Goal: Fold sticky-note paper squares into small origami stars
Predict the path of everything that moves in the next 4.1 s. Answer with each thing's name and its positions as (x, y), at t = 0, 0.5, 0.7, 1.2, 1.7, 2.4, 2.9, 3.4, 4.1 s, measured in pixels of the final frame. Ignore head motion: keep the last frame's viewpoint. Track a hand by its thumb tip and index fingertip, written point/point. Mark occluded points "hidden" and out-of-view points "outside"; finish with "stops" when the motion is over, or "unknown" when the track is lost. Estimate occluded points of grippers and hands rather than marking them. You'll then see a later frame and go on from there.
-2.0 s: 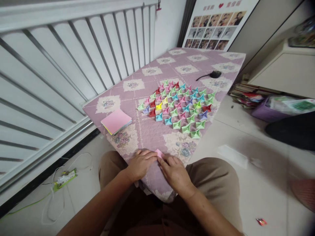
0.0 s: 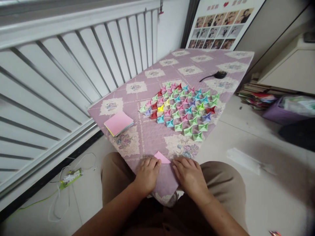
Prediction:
folded pink paper: (161, 159) (158, 157) (157, 157) (157, 157) (158, 159) (157, 158) (156, 156) (153, 152) (160, 158)
left hand: (157, 168)/(160, 161) (157, 168)/(161, 161) (157, 169)/(161, 161) (154, 169)/(161, 160) (152, 161)/(156, 159) (153, 160)/(156, 160) (153, 159)/(156, 161) (153, 156)/(150, 148) (154, 160)/(151, 154)
right hand: (174, 165)/(172, 161) (159, 150)/(162, 137) (157, 148)/(161, 138) (163, 152)/(160, 153) (160, 163)/(157, 155) (158, 161)/(157, 154) (158, 159)/(158, 159) (159, 155)/(159, 158) (160, 158)/(160, 161)

